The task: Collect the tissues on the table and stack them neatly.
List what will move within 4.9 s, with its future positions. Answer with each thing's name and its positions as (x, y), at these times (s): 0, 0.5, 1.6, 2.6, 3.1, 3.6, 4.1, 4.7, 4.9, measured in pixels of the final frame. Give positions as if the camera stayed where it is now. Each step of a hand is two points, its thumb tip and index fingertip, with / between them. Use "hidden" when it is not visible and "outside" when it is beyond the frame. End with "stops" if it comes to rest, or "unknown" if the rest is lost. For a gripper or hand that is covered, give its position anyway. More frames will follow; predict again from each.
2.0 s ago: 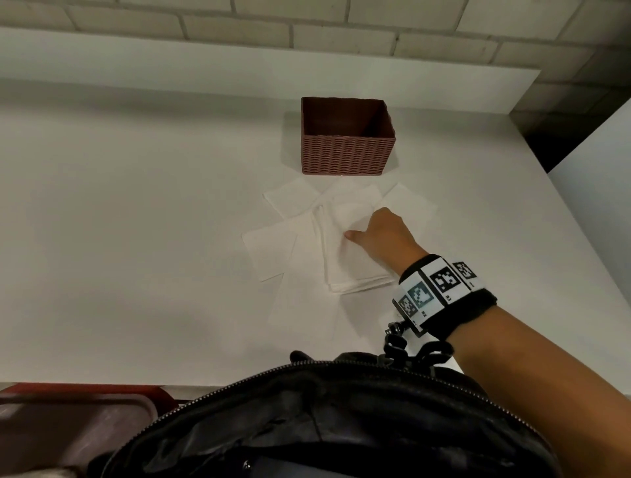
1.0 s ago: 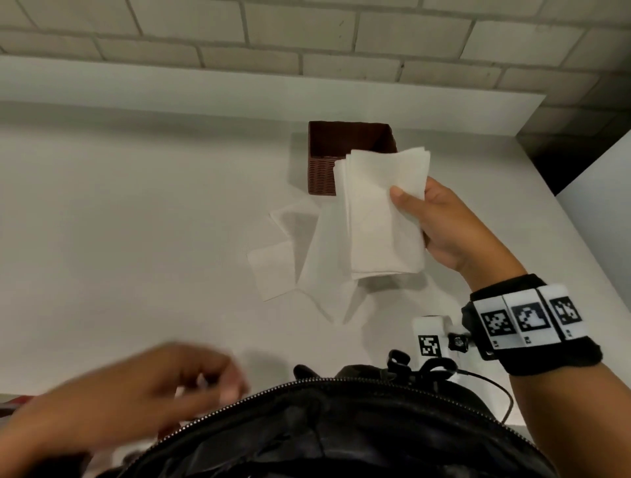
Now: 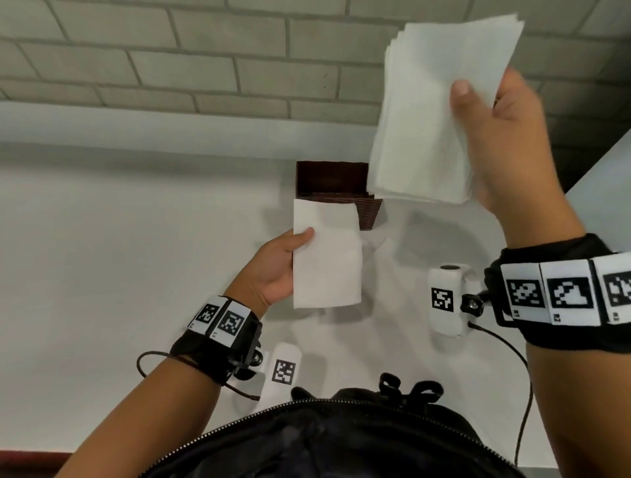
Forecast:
stack of white tissues: (434, 113) (335, 242) (290, 234) (266, 233) (258, 246) (268, 245) (244, 230) (199, 228) (193, 233)
white tissue: hidden hidden (408, 263) (392, 231) (370, 270) (374, 281) (378, 265) (281, 293) (278, 296)
left hand: (311, 229)/(332, 226) (291, 207)/(331, 207) (283, 228)/(282, 213) (260, 225)/(263, 222) (250, 237)/(252, 233) (261, 238)/(263, 234) (235, 224)/(237, 219) (190, 222)/(190, 216) (184, 228)/(185, 221)
right hand: (459, 76)/(450, 61) (342, 205)/(343, 201) (396, 265)/(422, 257) (386, 231)/(384, 238) (357, 253)/(365, 260) (354, 267)/(379, 263) (367, 259)/(372, 252) (269, 294)/(272, 286) (265, 301)/(263, 284)

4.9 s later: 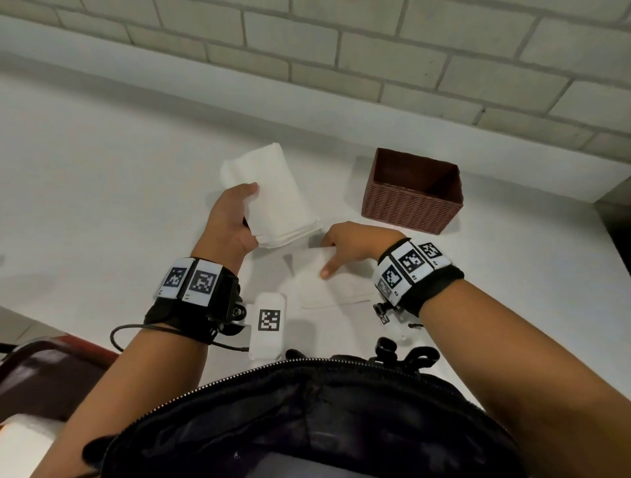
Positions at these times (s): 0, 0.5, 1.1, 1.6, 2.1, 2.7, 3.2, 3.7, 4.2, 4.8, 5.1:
stack of white tissues: (271, 195) (290, 196) (297, 188) (317, 204) (323, 211) (316, 209) (304, 211) (297, 222) (344, 222) (350, 216) (389, 234)
white tissue: (328, 276) (322, 281) (387, 216) (390, 270) (385, 272) (400, 250) (370, 257) (358, 255) hidden hidden hidden
left hand: (264, 189)/(267, 183) (284, 189)/(288, 182) (291, 181)/(294, 176) (311, 197)/(312, 192) (318, 203)/(320, 198) (311, 202)/(312, 195) (301, 209)/(301, 200) (292, 224)/(291, 209) (329, 208)/(338, 206) (345, 201)/(350, 215) (353, 225)/(344, 197)
right hand: (320, 277)/(320, 260) (316, 280)/(318, 254) (381, 204)/(381, 195) (408, 260)/(412, 261) (406, 254)/(409, 269) (407, 235)/(411, 231) (355, 244)/(363, 237) (352, 253)/(375, 240) (357, 201)/(363, 201) (364, 241)/(368, 242) (407, 262)/(417, 236)

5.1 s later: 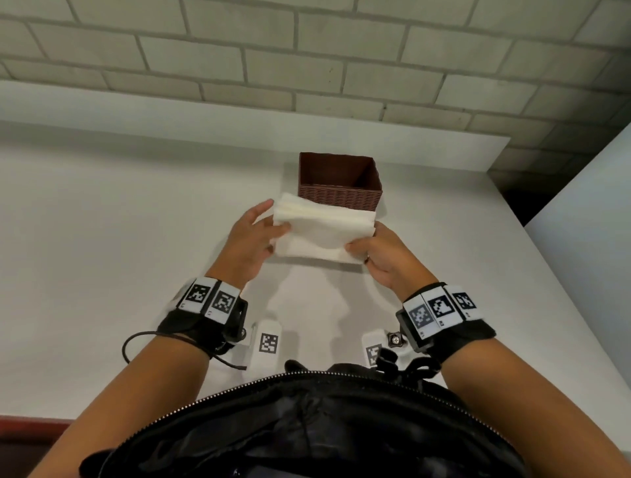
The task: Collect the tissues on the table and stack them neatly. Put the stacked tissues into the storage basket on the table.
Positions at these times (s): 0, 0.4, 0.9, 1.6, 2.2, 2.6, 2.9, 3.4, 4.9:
stack of white tissues: (323, 230) (325, 248) (326, 245) (314, 202) (302, 201) (304, 206) (304, 205) (326, 196) (333, 174)
left hand: (288, 227)/(275, 203) (311, 258)/(294, 225) (313, 264)/(298, 230) (279, 187)/(290, 187) (270, 169)/(304, 173) (275, 176)/(308, 179) (286, 185)/(301, 184) (297, 181)/(304, 176) (299, 170)/(311, 144)
right hand: (344, 251)/(349, 227) (350, 265)/(351, 239) (342, 266)/(346, 239) (327, 211)/(333, 189) (321, 213)/(323, 195) (310, 211)/(336, 175) (311, 213)/(335, 190) (348, 183)/(356, 171) (360, 175)/(348, 160)

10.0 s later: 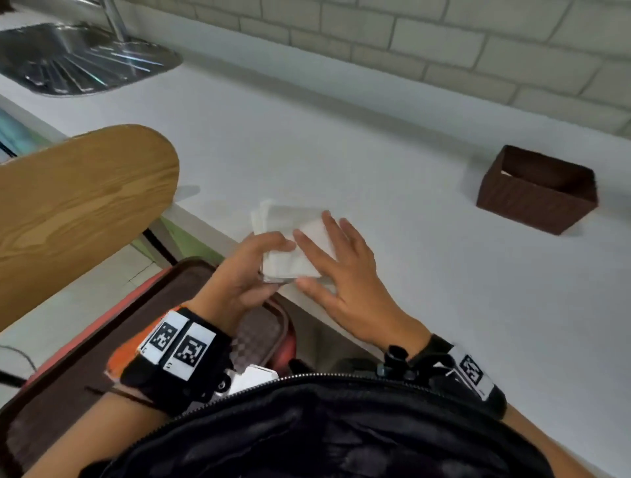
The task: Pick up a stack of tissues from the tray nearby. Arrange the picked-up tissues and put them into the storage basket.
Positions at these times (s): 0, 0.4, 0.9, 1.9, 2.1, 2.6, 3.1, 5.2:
stack of white tissues: (294, 241) (453, 252) (529, 246) (566, 170) (557, 173) (531, 177) (525, 195) hidden
left hand: (300, 250)/(314, 231) (433, 246)/(440, 228) (506, 252)/(497, 219) (513, 133)/(547, 151) (490, 134)/(547, 147) (494, 139)/(538, 153) (506, 158)/(513, 168) unknown
right hand: (298, 279)/(296, 226) (485, 259)/(467, 244) (545, 261)/(564, 237) (576, 183)/(630, 170) (549, 194)/(611, 184) (541, 188)/(561, 169) (544, 190)/(586, 182) unknown

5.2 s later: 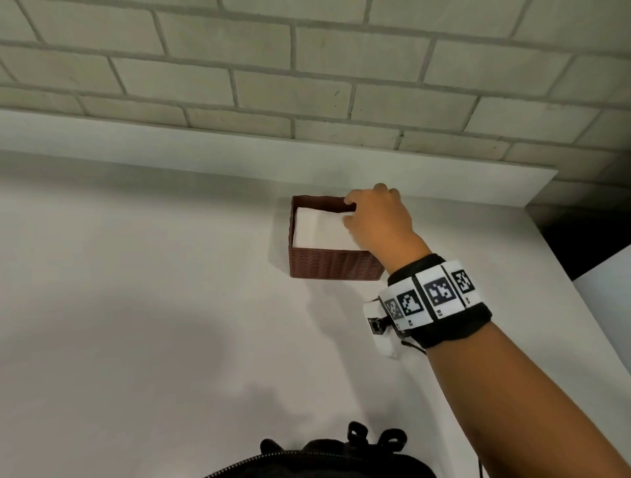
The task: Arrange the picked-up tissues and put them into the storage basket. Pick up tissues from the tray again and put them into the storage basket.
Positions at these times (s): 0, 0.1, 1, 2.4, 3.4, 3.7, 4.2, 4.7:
stack of white tissues: hidden hidden outside hidden hidden outside outside (322, 423)

